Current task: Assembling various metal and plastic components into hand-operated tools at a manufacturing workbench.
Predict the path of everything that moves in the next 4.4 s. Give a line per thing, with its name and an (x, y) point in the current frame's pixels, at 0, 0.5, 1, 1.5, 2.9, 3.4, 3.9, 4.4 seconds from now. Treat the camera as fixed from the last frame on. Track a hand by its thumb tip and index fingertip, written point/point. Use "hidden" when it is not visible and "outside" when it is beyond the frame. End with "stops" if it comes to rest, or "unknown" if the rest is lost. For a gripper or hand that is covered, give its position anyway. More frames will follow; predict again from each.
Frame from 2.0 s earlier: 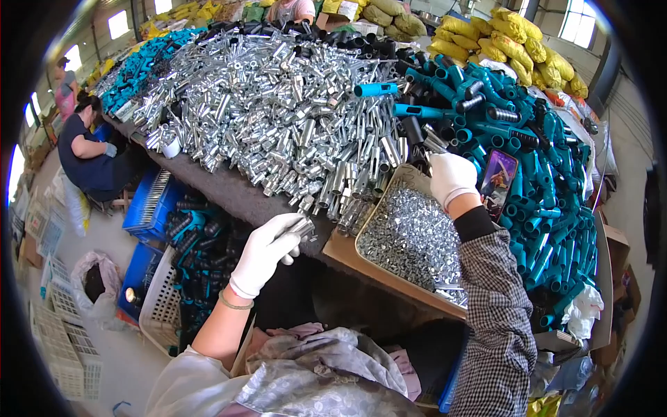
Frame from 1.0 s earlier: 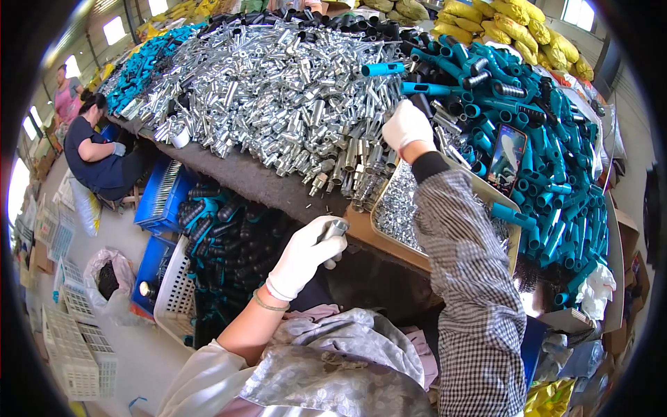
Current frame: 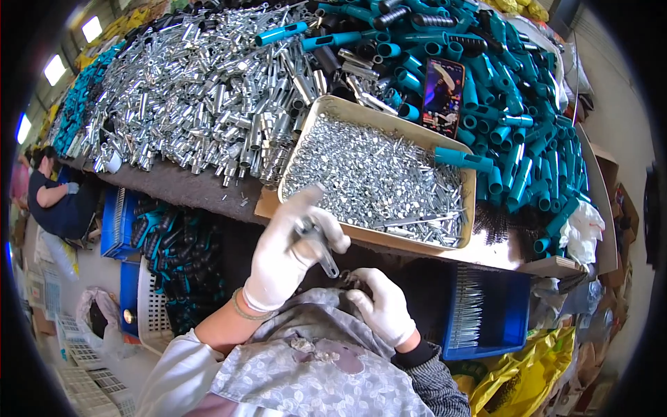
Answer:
slotted steel barrel tube: (318, 248) (346, 285) (369, 311) (354, 302) (300, 247) (315, 283) (328, 284) (327, 281)
thin steel firing pin with spring: hidden hidden hidden hidden (348, 260) (394, 272) (390, 277) (387, 269)
left hand: (315, 249)/(320, 186) (326, 292)/(334, 275) (358, 331)/(373, 313) (350, 314)/(355, 292) (307, 268)/(302, 234) (316, 296)/(314, 271) (327, 298)/(328, 276) (328, 294)/(329, 272)
right hand: (351, 292)/(356, 276) (364, 295)/(367, 263) (366, 323)/(361, 290) (460, 304)/(459, 299) (352, 266)/(352, 257) (397, 279)/(397, 271) (376, 289)/(382, 274) (399, 287)/(403, 260)

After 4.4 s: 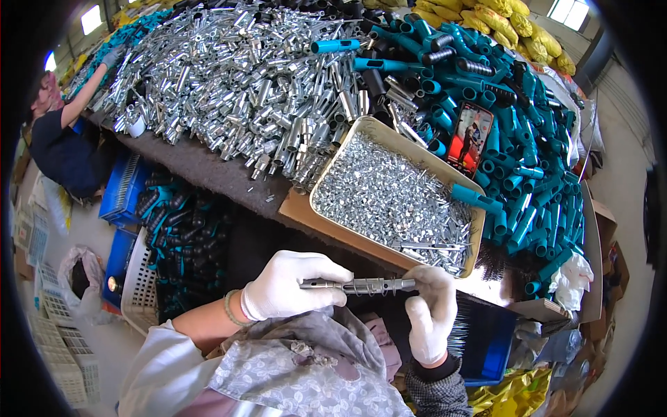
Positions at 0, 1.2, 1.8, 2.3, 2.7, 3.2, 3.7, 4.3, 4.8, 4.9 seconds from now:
slotted steel barrel tube: (344, 286) (359, 294) (354, 287) (349, 281) (334, 309) (310, 313) (338, 308) (373, 298) (362, 284) (361, 278)
thin steel firing pin with spring: (401, 284) (395, 296) (390, 286) (389, 281) hidden hidden hidden hidden hidden hidden
teal slotted plastic sleeve: hidden hidden (491, 277) (433, 301) (398, 317) (352, 321) (338, 327) (369, 298) (357, 284) (356, 278)
left hand: (342, 299)/(347, 278) (350, 307)/(355, 287) (346, 301)/(350, 280) (346, 294)/(351, 273) (330, 317)/(337, 300) (326, 335)/(336, 306) (345, 345)/(362, 312) (358, 318)/(368, 284) (344, 296)/(356, 266) (345, 296)/(356, 266)
right hand: (408, 301)/(417, 277) (504, 240)/(526, 225) (511, 276)/(515, 271) (447, 315)/(438, 297) (401, 332)/(395, 306) (353, 329)/(357, 298) (348, 330)/(345, 297) (445, 223)/(450, 226) (382, 289)/(383, 281) (375, 293)/(376, 286)

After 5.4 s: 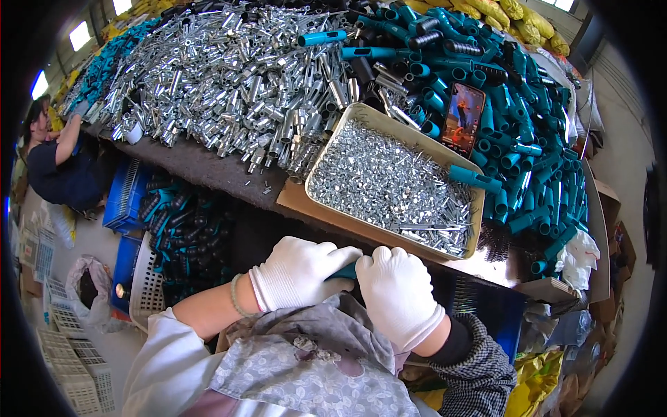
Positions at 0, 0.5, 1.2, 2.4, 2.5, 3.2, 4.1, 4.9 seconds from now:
slotted steel barrel tube: hidden hidden (362, 266) hidden hidden (310, 282) hidden (287, 272)
teal slotted plastic sleeve: (348, 271) (356, 281) (361, 266) (344, 282) (344, 281) (354, 233) (356, 230) (315, 215)
small steel pin: hidden hidden (419, 190) (358, 283) (362, 281) (350, 230) (355, 231) hidden
black grip sleeve: (363, 70) (363, 70) (363, 70) (363, 70) (363, 70) (363, 70) (363, 70) (361, 104)
left hand: (350, 286)/(358, 256) (341, 297)/(357, 268) (343, 283)/(355, 250) (349, 301)/(359, 254) (349, 299)/(359, 255) (346, 254)/(349, 233) (340, 260)/(344, 227) (303, 232)/(317, 218)
right hand: (371, 278)/(374, 271) (347, 293)/(361, 277) (421, 194)/(419, 191) (363, 293)/(357, 272) (372, 275)/(369, 259) (400, 212)/(401, 211) (345, 241)/(350, 220) (376, 97)/(380, 80)

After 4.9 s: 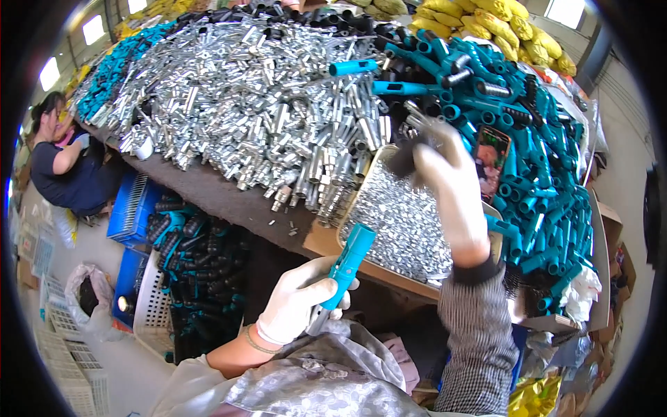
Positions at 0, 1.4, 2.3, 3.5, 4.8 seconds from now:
teal slotted plastic sleeve: (347, 265) (384, 341) (381, 328) (338, 329) (331, 316)
black grip sleeve: (406, 156) (408, 337) (408, 322) (368, 321) (359, 321)
dark coil spring: hidden hidden (455, 320) (403, 316) hidden
teal pistol-grip handle: hidden hidden hidden (447, 310) (427, 350)
left hand: (337, 284)/(347, 265) (408, 362)/(416, 324) (407, 350)/(416, 306) (363, 345)/(372, 305) (344, 338)/(357, 307)
right hand: (422, 150)/(423, 127) (499, 291)/(501, 285) (477, 300)/(465, 278) (443, 325)/(468, 291) (470, 344)/(432, 306)

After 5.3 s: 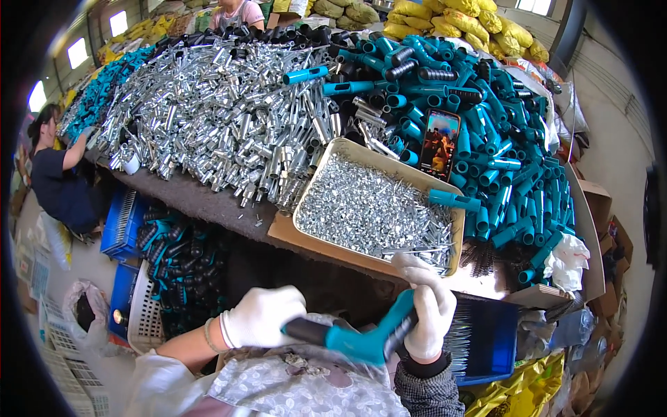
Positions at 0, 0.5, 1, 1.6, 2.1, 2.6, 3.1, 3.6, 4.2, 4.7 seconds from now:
slotted steel barrel tube: hidden hidden hidden (245, 268) (302, 274) (315, 282) (318, 305) (313, 303) (332, 331) (330, 333)
teal slotted plastic sleeve: hidden hidden hidden hidden (314, 300) (328, 300) (340, 316) hidden hidden hidden
black grip sleeve: (306, 332) (306, 340) (292, 296) (308, 311) (323, 328) hidden hidden hidden hidden hidden
teal pistol-grip handle: (373, 339) (349, 355) (329, 288) (348, 336) (332, 348) (374, 324) (402, 331) (419, 331) (392, 325) (357, 349)
steel nozzle tip: hidden hidden hidden hidden hidden (265, 229) (295, 290) (294, 295) (317, 324) (321, 330)
left hand: (299, 326)/(295, 309) (296, 325)/(292, 314) (304, 315)/(296, 303) (295, 297)/(292, 294) (258, 200)/(252, 190) (257, 221)/(261, 222) (299, 294)/(300, 287) (299, 288)/(299, 292) (311, 335)/(318, 325) (310, 327)/(313, 317)
right hand: (404, 302)/(393, 286) (370, 331)/(360, 317) (362, 343)/(354, 330) (344, 305)/(322, 334) (308, 300)/(299, 289) (313, 306)/(314, 280) (320, 321)/(323, 301) (321, 319)/(328, 301) (334, 340)/(321, 332) (333, 335)/(333, 345)

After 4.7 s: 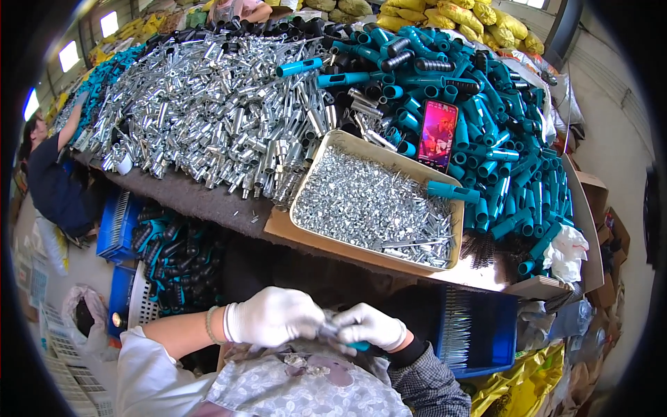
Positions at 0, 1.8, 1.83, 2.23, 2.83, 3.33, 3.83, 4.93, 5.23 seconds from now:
slotted steel barrel tube: (331, 329) (304, 282) (304, 280) (309, 284) (301, 281) (308, 277) hidden (276, 299) (328, 286)
teal pistol-grip handle: (360, 345) (342, 341) (339, 340) (341, 343) (336, 341) (339, 337) hidden (369, 293) (359, 336)
steel nozzle tip: (322, 327) (288, 267) (294, 263) (300, 266) (292, 263) (300, 259) hidden hidden (325, 279)
small metal wrench: hidden hidden hidden hidden hidden hidden hidden (261, 304) (224, 215)
left hand: (311, 324)/(314, 314) (274, 214)/(290, 220) (270, 209)/(287, 213) (254, 193)/(259, 194) (267, 216)/(262, 203) (274, 256)/(281, 231) (284, 293)/(279, 284) (260, 320)/(245, 315) (236, 223)/(224, 220)
right hand: (334, 331)/(334, 341) (285, 295)/(291, 294) (286, 293)/(288, 291) (290, 297)/(292, 295) (285, 292)/(284, 290) (288, 293)/(290, 291) (277, 310)/(286, 307) (282, 300)/(287, 298) (309, 294)/(310, 292)

